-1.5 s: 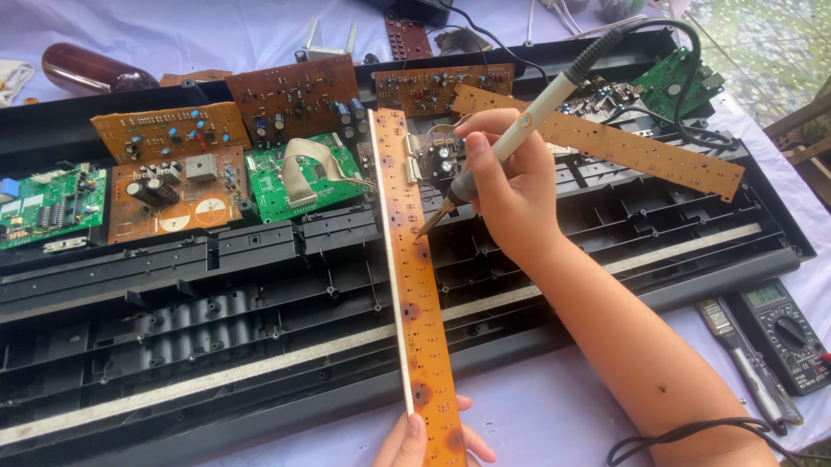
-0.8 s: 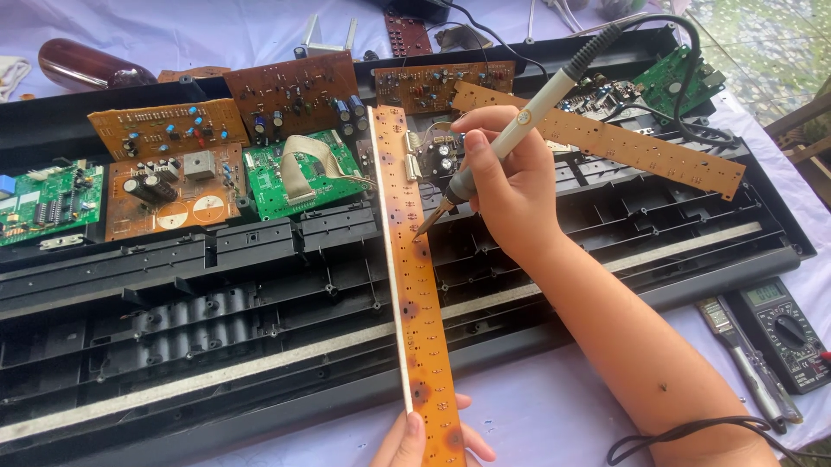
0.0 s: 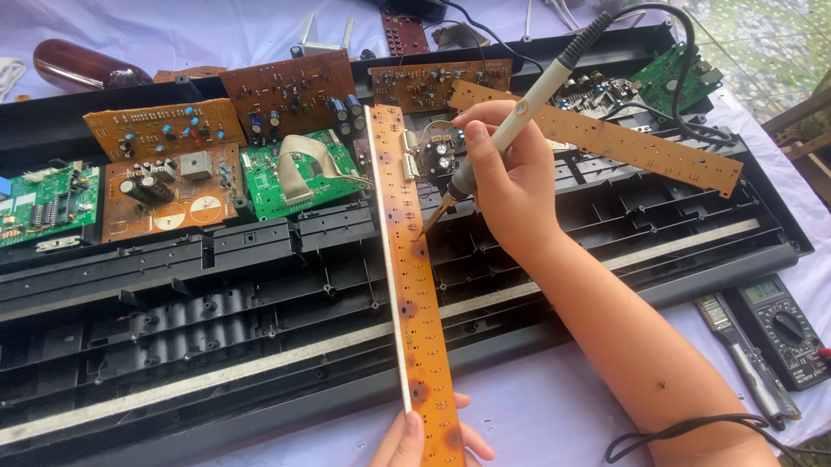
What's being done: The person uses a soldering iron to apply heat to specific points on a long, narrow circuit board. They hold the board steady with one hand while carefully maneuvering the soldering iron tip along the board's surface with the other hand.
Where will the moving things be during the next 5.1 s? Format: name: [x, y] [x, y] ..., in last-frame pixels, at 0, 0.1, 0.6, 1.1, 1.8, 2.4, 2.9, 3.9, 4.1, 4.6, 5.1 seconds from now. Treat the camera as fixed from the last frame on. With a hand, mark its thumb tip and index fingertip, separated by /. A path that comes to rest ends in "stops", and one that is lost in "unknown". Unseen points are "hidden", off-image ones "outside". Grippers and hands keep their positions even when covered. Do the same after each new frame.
white and gray soldering iron: [515, 123] [515, 122] [515, 121] [512, 122] [515, 124] [512, 127] [513, 128] [498, 137] [496, 137] [494, 132] [494, 131]
right hand: [473, 125]/[460, 131] [473, 125]/[460, 131] [473, 124]/[460, 130] [474, 123]/[460, 131] [477, 123]/[462, 133] [470, 130]/[457, 133] [469, 132]/[457, 135] [457, 149]/[445, 155] [456, 148]/[443, 155] [452, 145]/[440, 153] [456, 141]/[442, 146]

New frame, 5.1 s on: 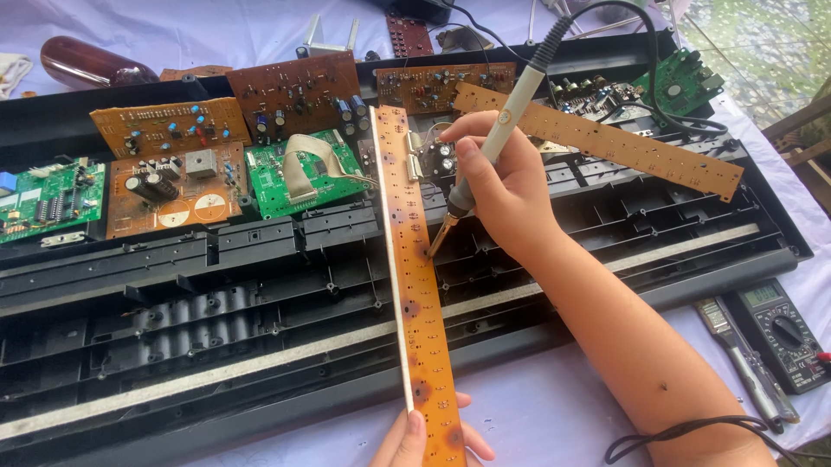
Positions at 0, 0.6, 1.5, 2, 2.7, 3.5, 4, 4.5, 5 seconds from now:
white and gray soldering iron: [500, 132] [498, 124] [502, 149] [597, 247] [569, 243] stops
right hand: [463, 142]/[448, 146] [461, 140]/[446, 147] [467, 151]/[457, 148] [571, 251]/[555, 218] [533, 237]/[516, 236] [535, 231]/[517, 236] [541, 232]/[525, 235] [542, 233]/[523, 236] [533, 236]/[521, 239]

